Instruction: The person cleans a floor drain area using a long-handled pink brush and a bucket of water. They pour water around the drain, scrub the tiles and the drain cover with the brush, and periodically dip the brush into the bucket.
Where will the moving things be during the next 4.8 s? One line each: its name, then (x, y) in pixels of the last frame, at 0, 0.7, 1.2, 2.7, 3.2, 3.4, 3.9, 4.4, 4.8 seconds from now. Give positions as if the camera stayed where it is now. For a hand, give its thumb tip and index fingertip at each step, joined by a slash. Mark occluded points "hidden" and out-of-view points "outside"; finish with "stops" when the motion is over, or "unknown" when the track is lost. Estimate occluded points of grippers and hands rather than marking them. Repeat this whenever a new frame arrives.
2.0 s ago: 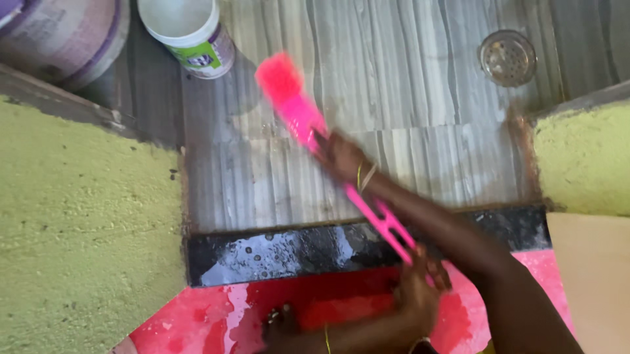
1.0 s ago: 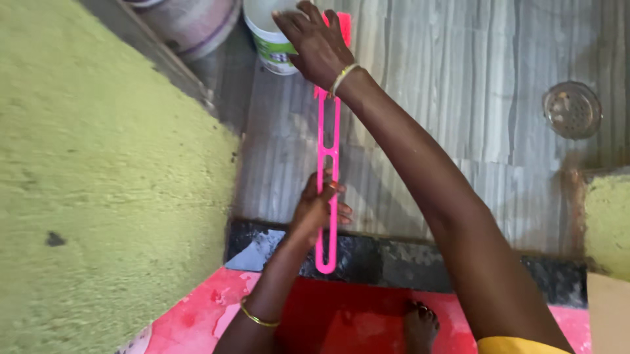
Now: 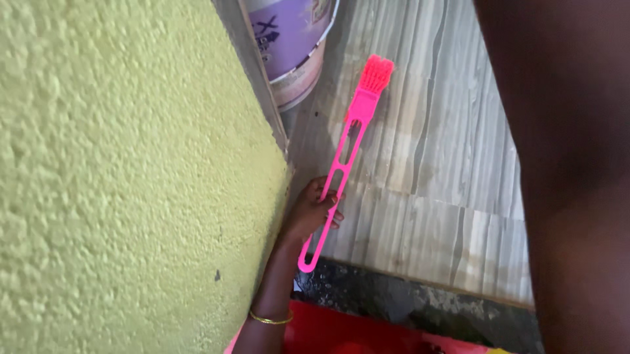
long-handled pink brush: (345, 159) (353, 165) (353, 165) (353, 165) (353, 165) (353, 165) (364, 155) (374, 235) (380, 180)
small white bucket with green and purple label: hidden hidden hidden (533, 101) (503, 318) (487, 288) (515, 253) (518, 244) (518, 244)
left hand: (335, 197)/(333, 182) (314, 48)/outside (295, 19)/outside (367, 60)/(342, 33) (398, 238)/(401, 227) (372, 236)/(372, 219) (358, 234)/(343, 221) (423, 291)/(410, 279) (404, 249)/(392, 218)
right hand: (475, 15)/(476, 15) (479, 31)/(481, 28) (475, 31)/(478, 26) (525, 234)/(517, 220) (514, 330)/(475, 311) (509, 312)/(484, 297) (493, 267)/(498, 246) (352, 208)/(365, 179) (366, 141)/(385, 125)

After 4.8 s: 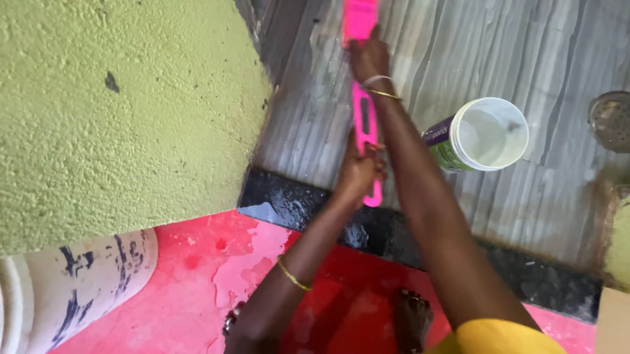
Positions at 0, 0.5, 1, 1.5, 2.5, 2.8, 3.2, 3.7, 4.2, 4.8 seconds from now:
long-handled pink brush: (363, 90) (342, 98) (341, 113) (338, 168) (332, 133) (399, 130) (408, 109) (394, 128) (344, 188) (458, 301)
left hand: (371, 159)/(364, 127) (358, 170)/(355, 156) (365, 179)/(366, 180) (373, 241)/(372, 237) (355, 209)/(357, 216) (375, 200)/(374, 199) (383, 171)/(384, 161) (383, 210)/(381, 204) (382, 286)/(383, 284) (425, 317)/(436, 319)
right hand: (353, 40)/(379, 24) (323, 42)/(346, 23) (321, 62)/(345, 37) (314, 121)/(333, 92) (333, 92)/(337, 98) (409, 79)/(433, 77) (417, 51)/(426, 54) (393, 78)/(416, 70) (331, 148)/(356, 121) (405, 261)/(418, 225)

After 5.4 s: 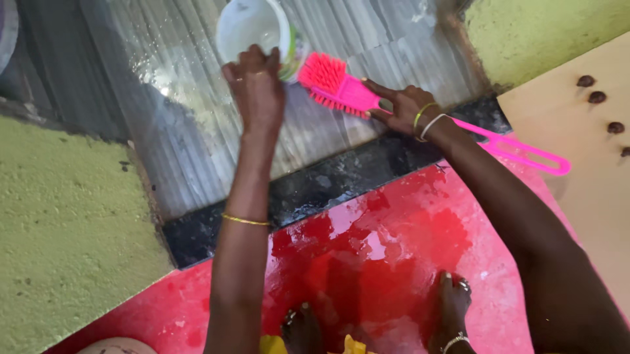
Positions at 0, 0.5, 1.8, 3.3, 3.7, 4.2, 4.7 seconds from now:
long-handled pink brush: (433, 120) (407, 119) (363, 161) (474, 154) (475, 158) (449, 130) (444, 104)
small white bucket with green and purple label: (260, 39) (205, 106) (215, 90) stops
left hand: (268, 69)/(277, 49) (222, 129)/(220, 116) (367, 207)/(380, 212) (484, 182)/(491, 204) (485, 193)/(490, 215) (462, 179)/(463, 185) (451, 150)/(449, 150)
right hand: (368, 116)/(363, 77) (355, 101)/(361, 62) (347, 115)/(384, 81) (452, 101)/(483, 67) (460, 103)/(491, 76) (426, 68)/(451, 46) (423, 35)/(427, 49)

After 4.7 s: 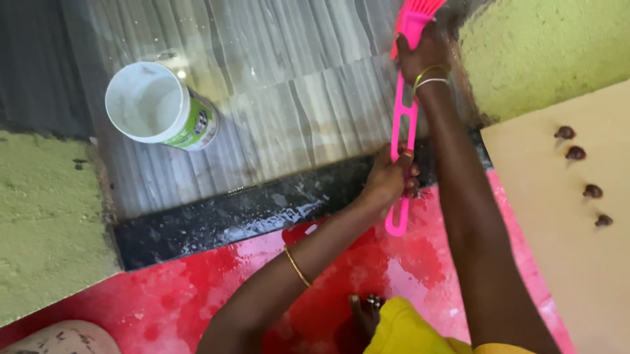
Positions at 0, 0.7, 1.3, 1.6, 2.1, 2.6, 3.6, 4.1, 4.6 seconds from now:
long-handled pink brush: (406, 106) (315, 116) (295, 76) (296, 94) (319, 41) (387, 15) outside outside outside
small white bucket with green and purple label: (159, 106) (159, 106) (159, 106) (159, 106) (159, 106) (159, 106) (159, 106) (159, 106) (134, 65)
left hand: (406, 155)/(405, 154) (355, 168)/(350, 165) (317, 138)/(316, 130) (326, 146)/(321, 143) (338, 100)/(340, 101) (386, 81)/(394, 85) (368, 56)/(373, 57) (311, 32)/(311, 37) outside/(171, 15)
right hand: (388, 33)/(395, 46) (287, 58)/(315, 36) (261, 16)/outside (256, 23)/outside outside outside outside outside outside

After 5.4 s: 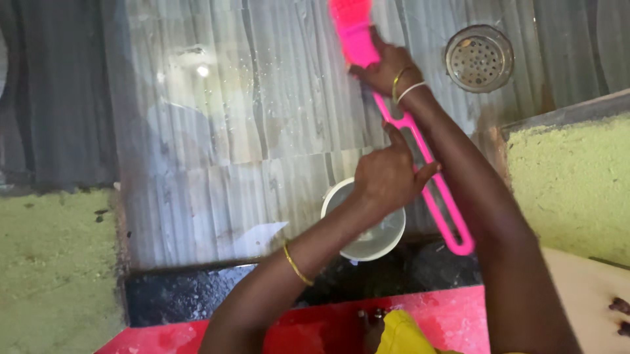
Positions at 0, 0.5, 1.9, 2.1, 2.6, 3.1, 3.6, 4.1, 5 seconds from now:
long-handled pink brush: (402, 122) (394, 113) (306, 136) (341, 92) (362, 95) (428, 78) (441, 104) (431, 130) (458, 103)
left hand: (429, 172)/(383, 135) (403, 210)/(433, 170) (311, 120)/(311, 133) (341, 102)/(342, 107) (376, 115)/(371, 113) (442, 81)/(436, 78) (452, 128)/(451, 87) (445, 174)/(452, 155) (454, 126)/(467, 125)
right hand: (356, 73)/(376, 29) (356, 52)/(385, 13) (319, 93)/(332, 93) (343, 65)/(346, 60) (348, 58)/(360, 59) (422, 52)/(431, 58) (430, 67)/(438, 66) (422, 82)/(430, 80) (465, 59)/(459, 62)

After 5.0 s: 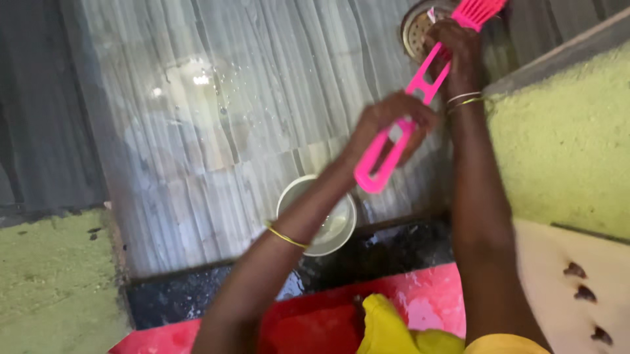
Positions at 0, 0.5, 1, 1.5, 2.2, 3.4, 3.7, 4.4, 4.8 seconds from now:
long-handled pink brush: (423, 87) (416, 102) (412, 118) (427, 120) (421, 116) (411, 105) (413, 108) (435, 106) (434, 102)
left hand: (413, 115)/(425, 113) (428, 148)/(437, 134) (424, 165)/(435, 152) (434, 173)/(437, 154) (410, 161)/(426, 142) (412, 147)/(428, 131) (408, 150)/(419, 133) (431, 158)/(446, 139) (437, 148)/(447, 130)
right hand: (431, 36)/(425, 40) (404, 50)/(407, 54) (404, 79)/(408, 78) (416, 69)/(418, 74) (415, 72)/(418, 76) (408, 37)/(404, 43) (419, 60)/(420, 59) (430, 52)/(429, 47) (427, 52)/(421, 52)

